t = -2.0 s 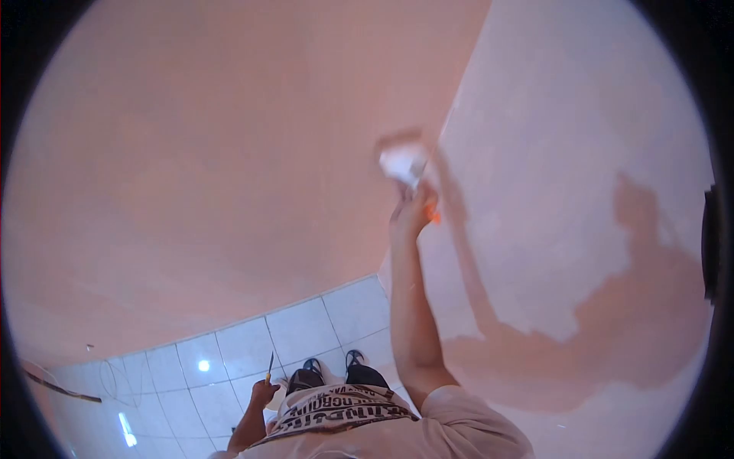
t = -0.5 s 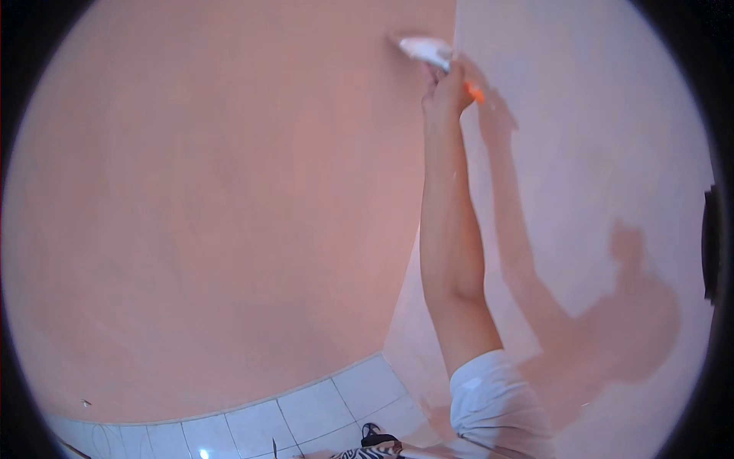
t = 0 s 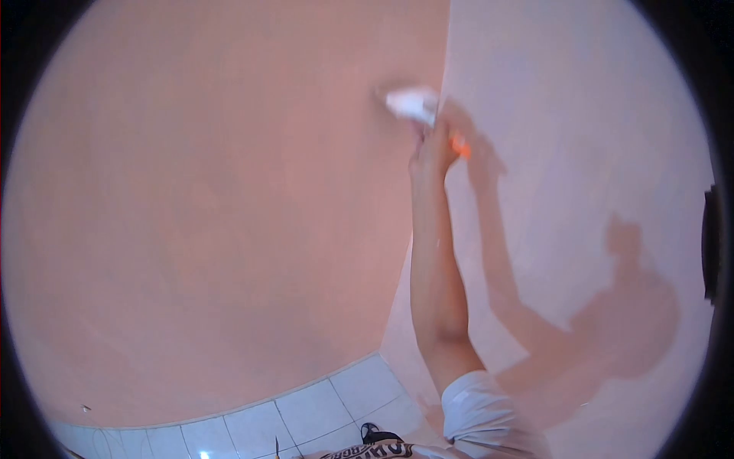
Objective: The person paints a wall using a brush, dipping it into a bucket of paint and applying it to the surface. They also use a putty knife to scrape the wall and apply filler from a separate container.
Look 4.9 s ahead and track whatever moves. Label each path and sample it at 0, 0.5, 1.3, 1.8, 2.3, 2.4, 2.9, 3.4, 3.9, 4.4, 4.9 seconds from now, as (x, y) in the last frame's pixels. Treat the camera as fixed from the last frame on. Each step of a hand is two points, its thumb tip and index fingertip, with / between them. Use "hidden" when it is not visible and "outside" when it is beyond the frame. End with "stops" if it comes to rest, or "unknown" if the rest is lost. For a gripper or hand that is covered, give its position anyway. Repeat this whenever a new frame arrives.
paintbrush with orange handle: (420, 110) (389, 195) (362, 230) (378, 133) (399, 12) (376, 44) (373, 46) (347, 292) (337, 182) (340, 297) (344, 325)
putty knife with yellow handle: (278, 449) (284, 453) (273, 458) (271, 457) (268, 456) (272, 455) outside outside outside outside outside
right hand: (442, 108)/(440, 109) (410, 180)/(412, 178) (377, 221)/(381, 223) unknown

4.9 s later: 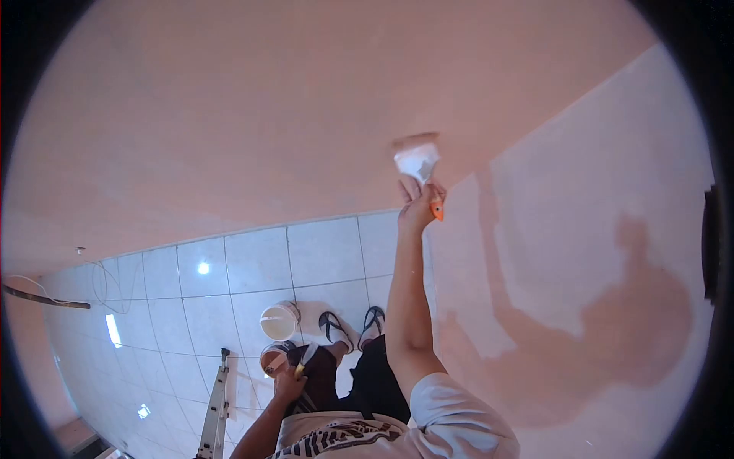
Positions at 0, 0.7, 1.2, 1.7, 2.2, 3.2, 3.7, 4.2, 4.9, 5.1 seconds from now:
paintbrush with orange handle: (421, 170) (459, 124) (382, 219) (418, 185) (394, 204) (414, 190) (408, 202) (399, 221) (389, 224) (396, 202)
putty knife with yellow handle: (304, 360) (309, 323) (309, 275) stops
left hand: (306, 379)/(296, 374) (311, 338)/(301, 337) (307, 286)/(301, 286) stops
right hand: (432, 180)/(437, 181) (468, 147)/(474, 146) (389, 220)/(391, 219) (424, 201)/(431, 198) (399, 209)/(403, 209) (416, 204)/(422, 201) (414, 210)/(418, 209) (406, 218)/(409, 218) (396, 222)/(397, 223) (403, 209)/(405, 207)

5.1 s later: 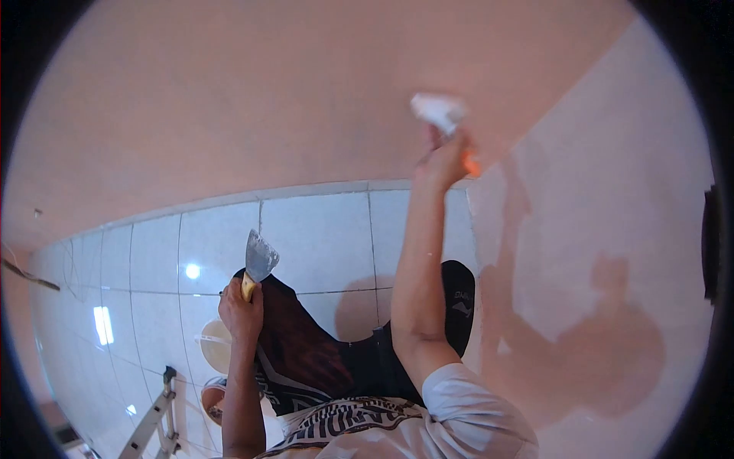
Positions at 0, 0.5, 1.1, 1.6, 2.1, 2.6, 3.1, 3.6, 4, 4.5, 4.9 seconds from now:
paintbrush with orange handle: (445, 118) (408, 168) (244, 355) (262, 395) (270, 398) (268, 398) (273, 390) (261, 397) (253, 379) (316, 186) (473, 101)
putty knife with yellow handle: (256, 267) (253, 284) (352, 301) (272, 396) (284, 414) (285, 414) (296, 409) (298, 408) (296, 419) (184, 458) (211, 264)
left hand: (256, 285)/(244, 286) (267, 292)/(259, 301) (387, 308)/(366, 319) (306, 408)/(291, 415) (321, 427)/(302, 430) (324, 428)/(305, 432) (336, 423)/(316, 427) (340, 425)/(323, 432) (335, 436)/(319, 443) (233, 430)/(246, 445) (268, 259)/(265, 279)
right hand: (462, 130)/(463, 131) (420, 170)/(424, 170) (259, 328)/(251, 325) (262, 397)/(257, 388) (270, 392)/(269, 393) (268, 393)/(267, 393) (275, 387)/(274, 387) (261, 390)/(256, 391) (254, 356)/(250, 357) (360, 175)/(341, 168) (484, 107)/(481, 98)

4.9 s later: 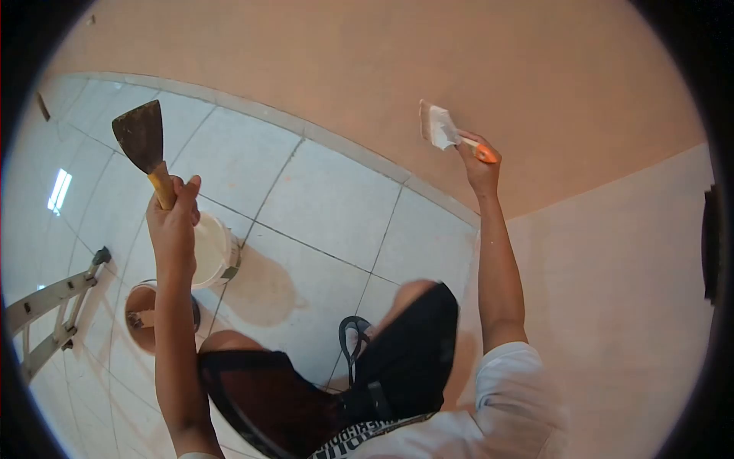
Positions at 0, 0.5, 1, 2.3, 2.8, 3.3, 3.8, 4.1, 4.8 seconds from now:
paintbrush with orange handle: (448, 133) (476, 106) (440, 126) (403, 142) outside hidden outside hidden hidden
putty knife with yellow handle: (150, 157) (165, 193) (156, 205) (140, 221) (158, 197) (155, 195) (151, 200) (157, 197) (167, 193)
left hand: (195, 178)/(184, 195) (202, 215)/(195, 225) (195, 226)/(186, 233) (185, 242)/(172, 253) (202, 226)/(186, 235) (195, 222)/(183, 233) (193, 228)/(177, 239) (195, 226)/(180, 236) (205, 223)/(191, 231)
right hand: (456, 141)/(457, 134) (474, 129)/(474, 118) (450, 137)/(449, 126) (413, 147)/(409, 144) (472, 15)/(474, 9) unknown

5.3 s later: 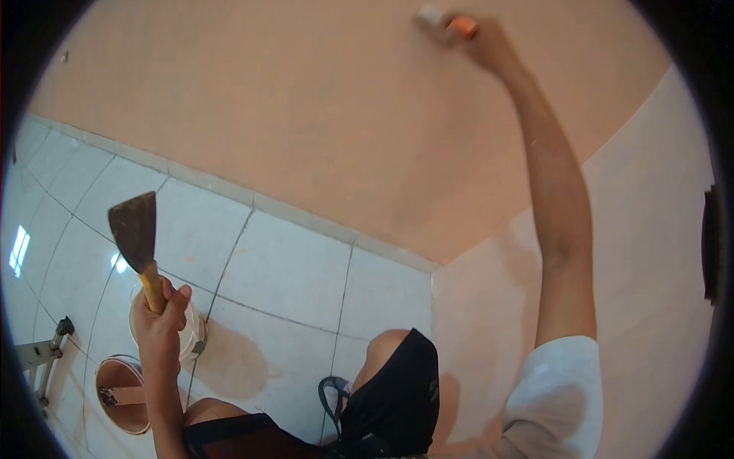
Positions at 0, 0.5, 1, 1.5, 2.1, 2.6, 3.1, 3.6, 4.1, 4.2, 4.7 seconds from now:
paintbrush with orange handle: (442, 23) (366, 215) (367, 203) (346, 245) (358, 212) (348, 213) (334, 210) (312, 216) (314, 208) (332, 185) (335, 228)
putty knife with yellow handle: (142, 255) (140, 266) (146, 268) (156, 265) (155, 266) (148, 268) (130, 275) (125, 275) (110, 280) (104, 294) (110, 297)
left hand: (185, 288)/(171, 295) (183, 298)/(167, 306) (189, 297)/(175, 306) (197, 294)/(184, 302) (193, 293)/(183, 304) (186, 294)/(175, 304) (165, 301)/(158, 303) (155, 300)/(149, 312) (143, 305)/(140, 316) (139, 318)/(138, 322) (152, 325)/(145, 330)
right hand: (450, 35)/(444, 30) (363, 233)/(363, 230) (376, 215)/(370, 209) (346, 258)/(345, 255) (359, 225)/(355, 219) (352, 224)/(348, 220) (339, 218)/(335, 214) (321, 218)/(317, 215) (322, 208)/(319, 204) (338, 192)/(334, 187) (338, 239)/(336, 236)

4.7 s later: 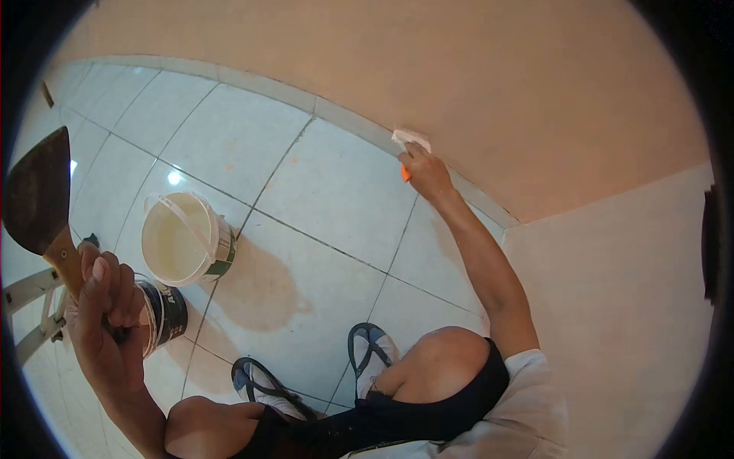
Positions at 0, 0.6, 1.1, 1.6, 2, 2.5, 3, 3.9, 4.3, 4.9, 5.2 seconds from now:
paintbrush with orange handle: (409, 148) (452, 150) (588, 127) (600, 129) (504, 165) (507, 169) (574, 138) (79, 328) (121, 340) (121, 335) (108, 329)
putty knife with yellow handle: (49, 226) (44, 227) (62, 208) (65, 208) (62, 209) (80, 196) (49, 205) (90, 455) (87, 445) (89, 425) (87, 422)
left hand: (98, 261)/(96, 266) (102, 261)/(95, 269) (113, 244)/(108, 249) (117, 240)/(113, 248) (116, 240)/(110, 252) (129, 231)/(122, 245) (93, 241)/(94, 249) (96, 450)/(109, 448) (94, 436)/(104, 437) (96, 415)/(106, 417) (95, 411)/(105, 414)
right hand: (411, 161)/(409, 158) (458, 163)/(454, 157) (574, 154)/(573, 143) (592, 149)/(591, 140) (511, 181)/(508, 174) (510, 187)/(505, 179) (559, 160)/(561, 152) (81, 321)/(76, 319) (120, 335)/(120, 336) (122, 330)/(123, 332) (109, 323)/(108, 322)

